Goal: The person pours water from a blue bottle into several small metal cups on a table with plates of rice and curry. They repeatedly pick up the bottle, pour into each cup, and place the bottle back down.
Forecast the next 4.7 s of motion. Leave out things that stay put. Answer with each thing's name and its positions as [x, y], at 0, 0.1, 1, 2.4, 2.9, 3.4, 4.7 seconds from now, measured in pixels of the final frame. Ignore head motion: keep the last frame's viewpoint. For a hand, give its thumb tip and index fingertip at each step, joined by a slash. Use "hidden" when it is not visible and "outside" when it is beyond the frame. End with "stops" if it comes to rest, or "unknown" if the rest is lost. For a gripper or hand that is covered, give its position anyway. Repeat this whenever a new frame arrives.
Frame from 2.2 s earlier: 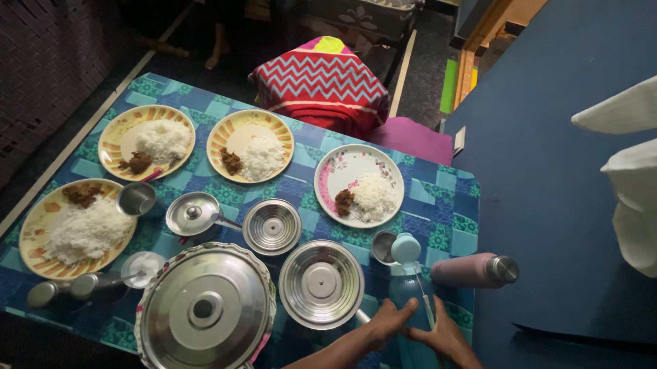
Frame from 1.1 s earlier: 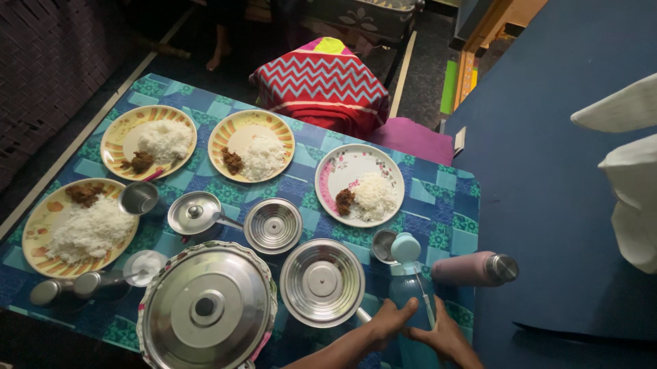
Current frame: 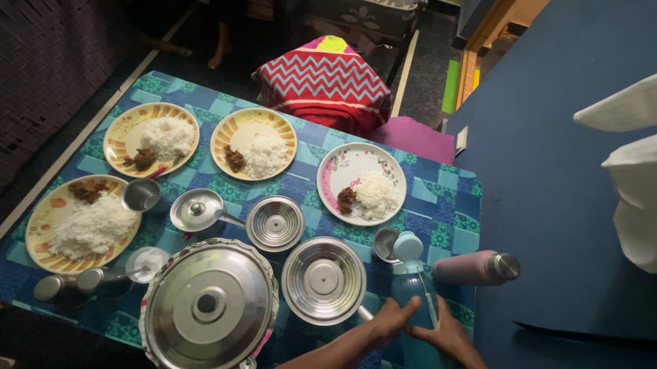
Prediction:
blue flip-top water bottle: [415, 307] [415, 307] [414, 308] [429, 297] [439, 320] [438, 328] [441, 319]
left hand: [416, 297]/[404, 305] [418, 297]/[398, 306] [417, 296]/[399, 306] [433, 323]/[406, 279] [438, 348]/[417, 295] [436, 362]/[412, 301] [338, 313]/[322, 275]
right hand: [409, 331]/[431, 294] [409, 331]/[430, 294] [409, 331]/[428, 294] [417, 323]/[442, 290] [421, 337]/[431, 318] [415, 341]/[425, 328] [374, 251]/[400, 229]

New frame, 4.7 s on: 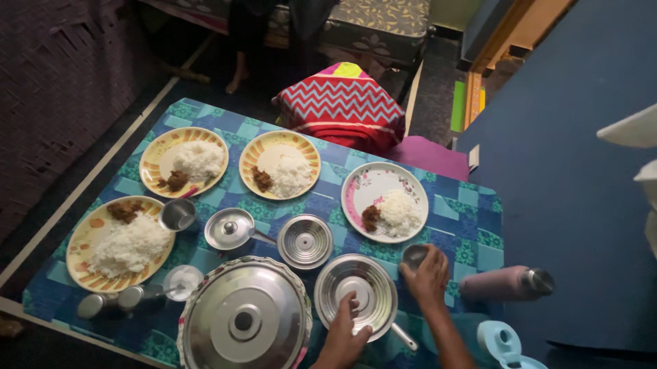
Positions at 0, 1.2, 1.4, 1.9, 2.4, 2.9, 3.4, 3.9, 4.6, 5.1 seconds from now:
small steel cup: [415, 259] [359, 218] [309, 198] [224, 172] [221, 171] [218, 174] [227, 181] stops
small steel cup: [142, 297] [142, 297] [142, 297] [142, 297] [142, 297] [142, 297] [140, 302] [138, 308] [253, 301] [333, 305]
left hand: [370, 329]/[353, 290] [288, 299]/[271, 269] [268, 294]/[251, 267] [237, 285]/[219, 264] [229, 274]/[212, 254] [222, 273]/[207, 255] [129, 277]/[114, 262] [127, 305]/[122, 297] [242, 315]/[232, 285] [327, 323]/[314, 291]
right hand: [402, 266]/[427, 244] [337, 233]/[364, 197] [288, 214]/[305, 172] [201, 184]/[207, 147] [200, 181]/[202, 148] [198, 186]/[197, 149] [160, 222]/[148, 201] [186, 263]/[176, 245] [263, 309]/[269, 283] [347, 314]/[353, 294]

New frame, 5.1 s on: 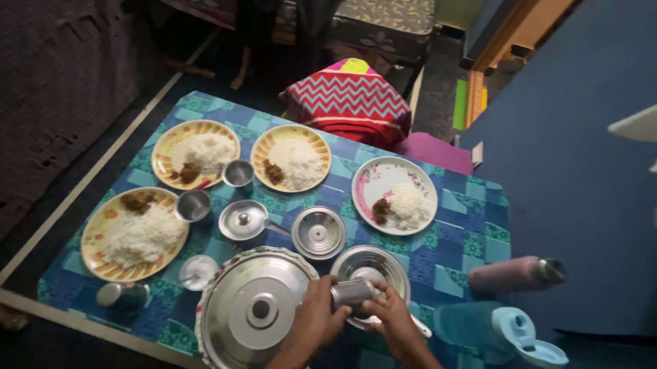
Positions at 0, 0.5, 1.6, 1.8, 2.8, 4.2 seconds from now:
small steel cup: [351, 293] [407, 257] [434, 254] [431, 253] [422, 252] [422, 252]
left hand: [347, 310]/[334, 279] [369, 320]/[356, 280] [373, 340]/[362, 299] [376, 341]/[368, 297] [421, 346]/[422, 310] [482, 363]/[459, 305]
right hand: [367, 302]/[370, 283] [426, 259]/[419, 254] [429, 269]/[421, 257] [428, 270]/[419, 258] [457, 368]/[449, 355] [446, 350]/[456, 333]

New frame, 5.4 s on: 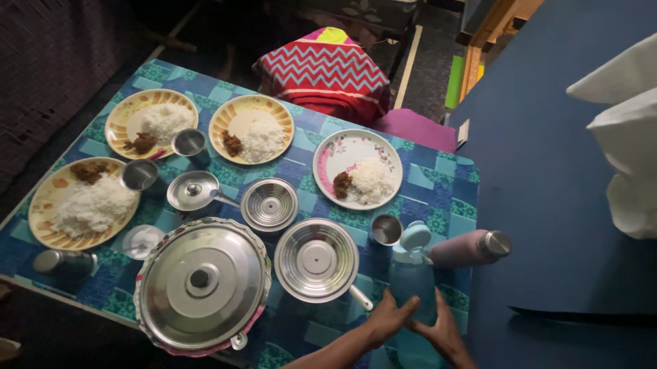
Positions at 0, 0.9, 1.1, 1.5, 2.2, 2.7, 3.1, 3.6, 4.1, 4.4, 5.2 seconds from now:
blue flip-top water bottle: [413, 287] [409, 291] [409, 292] [410, 298] [412, 301] [411, 302] [413, 301] [413, 303] [416, 303] [416, 304] [422, 293]
left hand: [417, 299]/[400, 285] [409, 285]/[392, 295] [409, 284]/[396, 293] [409, 283]/[398, 299] [408, 283]/[408, 296] [407, 283]/[408, 297] [409, 281]/[409, 299] [408, 280]/[411, 296] [409, 280]/[411, 295] [410, 281]/[411, 294] [423, 309]/[398, 276]

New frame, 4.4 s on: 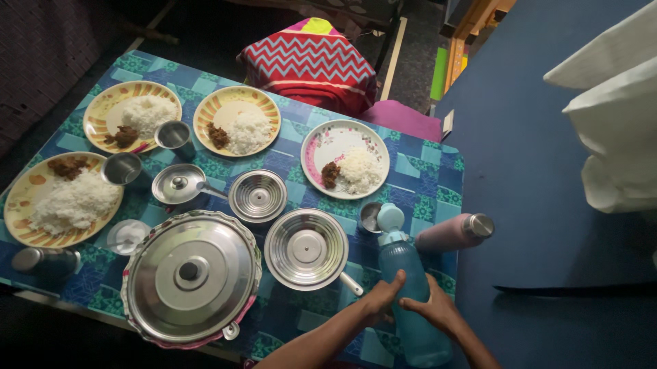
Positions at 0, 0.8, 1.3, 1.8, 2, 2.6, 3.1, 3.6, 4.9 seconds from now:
blue flip-top water bottle: [410, 290] [415, 279] [424, 292] [417, 285] stops
small steel cup: [372, 217] [372, 217] [372, 217] [372, 217] [372, 217] [373, 216] [380, 216] [343, 188] [274, 153]
left hand: [403, 269]/[404, 282] [416, 296]/[391, 265] [418, 319]/[405, 270] [400, 314]/[393, 270] [378, 300]/[378, 273] [326, 285]/[325, 266] [298, 282]/[296, 260] [268, 268]/[267, 250] [197, 233]/[196, 216]
right hand: [401, 303]/[418, 273] [398, 304]/[423, 272] [406, 310]/[421, 290] [402, 314]/[414, 310] [371, 317]/[378, 313] [357, 223]/[386, 197] [364, 225]/[386, 201] [325, 200]/[343, 166] [244, 158]/[258, 125]

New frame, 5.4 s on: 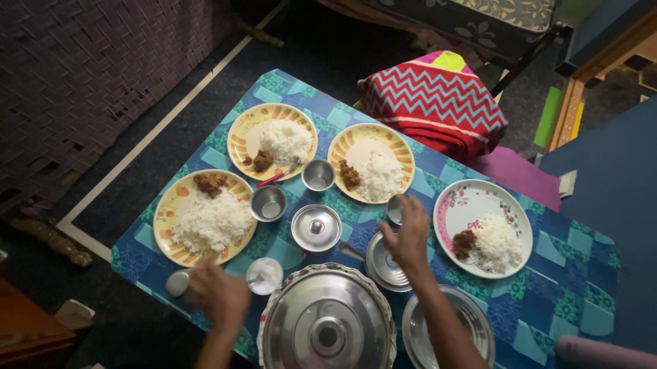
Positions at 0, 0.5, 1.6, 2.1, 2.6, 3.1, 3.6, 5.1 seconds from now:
small steel cup: [185, 284] [199, 291] [434, 343] [523, 312] [512, 299] [510, 301] [521, 307] [540, 325]
left hand: [231, 277]/[209, 258] [208, 296]/[186, 281] [432, 344]/[429, 327] [458, 366]/[439, 332] outside/[441, 344] outside/[442, 346] outside/[451, 354] outside
right hand: [381, 224]/[400, 197] [378, 259]/[389, 231] [466, 361]/[463, 320] [521, 320]/[549, 291] [500, 309]/[521, 282] [494, 310]/[520, 284] [506, 313]/[542, 290] outside

